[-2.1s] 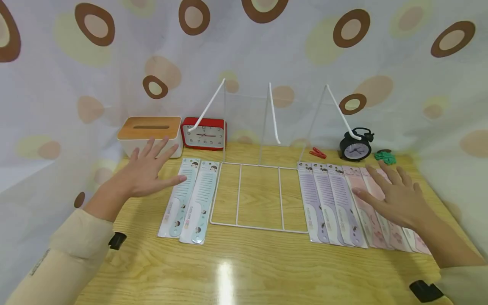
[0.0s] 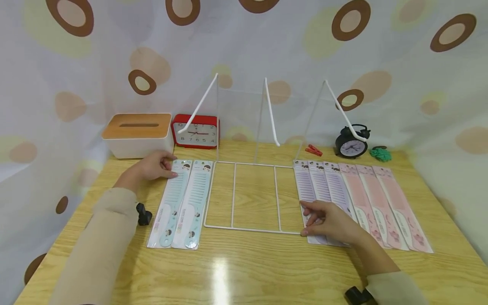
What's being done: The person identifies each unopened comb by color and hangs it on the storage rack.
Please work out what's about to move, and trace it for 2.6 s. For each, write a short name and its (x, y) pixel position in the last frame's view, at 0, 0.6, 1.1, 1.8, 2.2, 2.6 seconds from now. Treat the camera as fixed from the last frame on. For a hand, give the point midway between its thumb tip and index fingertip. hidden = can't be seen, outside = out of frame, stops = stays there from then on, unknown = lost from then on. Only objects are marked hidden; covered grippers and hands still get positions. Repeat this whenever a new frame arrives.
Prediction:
light blue packaged comb: (170, 203) (160, 222) (167, 205) (189, 189) (202, 164) (219, 133)
left hand: (186, 165) (167, 171) (160, 158) (179, 129) (194, 111) (211, 87)

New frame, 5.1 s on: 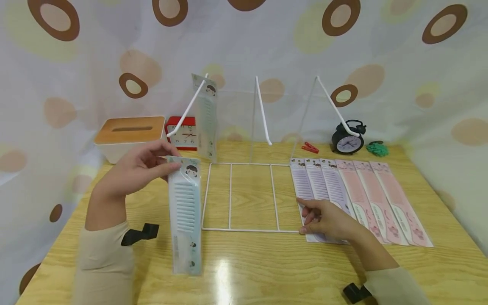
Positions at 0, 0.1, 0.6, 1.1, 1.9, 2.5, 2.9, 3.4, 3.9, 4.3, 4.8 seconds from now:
light blue packaged comb: (186, 215) (185, 203) (186, 190) (195, 157) (197, 137) stops
purple packaged comb: (303, 192) (303, 192) (303, 192) (303, 192) (303, 192) (303, 192) (303, 192) (305, 200) (306, 200) (289, 211) (249, 209)
left hand: (187, 163) (177, 160) (169, 140) (186, 133) (199, 136) (197, 139) (200, 174) (213, 218) stops
right hand: (301, 211) (301, 211) (300, 211) (301, 211) (300, 211) (300, 188) (301, 172) (302, 165) (314, 148) (314, 155) (290, 147)

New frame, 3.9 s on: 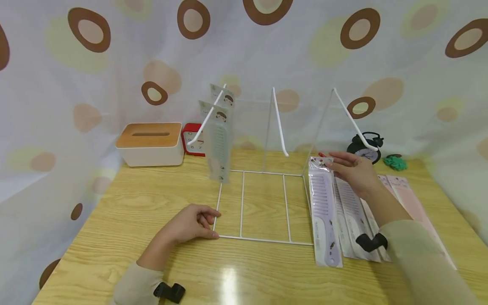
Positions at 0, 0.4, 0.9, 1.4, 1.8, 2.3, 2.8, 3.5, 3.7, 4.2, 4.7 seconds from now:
purple packaged comb: (324, 211) (312, 223) (276, 225) (268, 194) (261, 152) (262, 143) (266, 133) stops
right hand: (329, 158) (330, 165) (309, 157) (296, 141) (291, 112) (288, 104) (311, 135) (335, 169) (335, 175) (337, 173) (347, 159)

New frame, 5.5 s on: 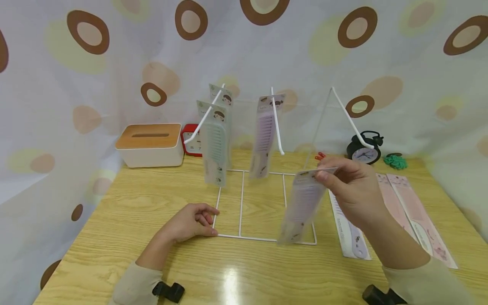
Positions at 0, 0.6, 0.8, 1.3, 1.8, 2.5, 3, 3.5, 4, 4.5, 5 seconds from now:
purple packaged comb: (303, 205) (276, 196) (275, 199) (267, 149) stops
purple packaged comb: (348, 229) (348, 229) (348, 229) (348, 229) (348, 229) (348, 229) (347, 214) (341, 214) (336, 215) (291, 195) (276, 194)
right hand: (321, 173) (287, 154) (287, 151) (287, 128) (291, 128) (329, 163) (335, 174) (346, 161) (347, 158) (313, 161) (291, 144)

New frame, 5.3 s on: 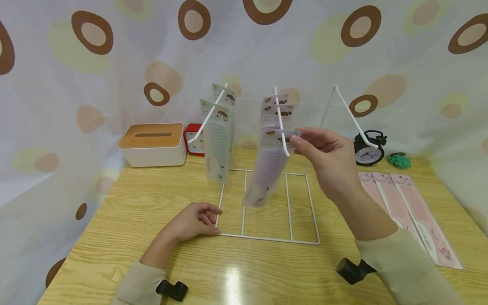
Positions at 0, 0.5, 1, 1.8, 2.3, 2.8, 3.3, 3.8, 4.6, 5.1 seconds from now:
pink packaged comb: (371, 188) (371, 188) (371, 188) (371, 188) (371, 188) (370, 223) (365, 229) (366, 214) (342, 182) (323, 140)
right hand: (296, 136) (301, 135) (328, 144) (356, 166) (362, 177) (350, 179) (360, 169) (382, 160) (376, 133) (351, 116)

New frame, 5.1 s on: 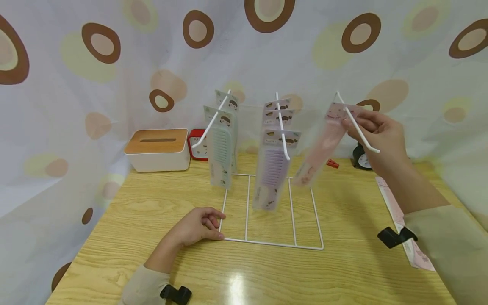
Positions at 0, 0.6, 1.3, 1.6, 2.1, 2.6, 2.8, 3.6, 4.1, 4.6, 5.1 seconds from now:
pink packaged comb: (400, 218) (400, 218) (400, 218) (400, 218) (400, 218) (396, 221) (395, 223) (383, 221) (383, 193) (362, 197) (366, 192)
right hand: (352, 120) (350, 115) (375, 142) (381, 163) (384, 178) (376, 187) (374, 189) (396, 167) (416, 159) (390, 147) (391, 143)

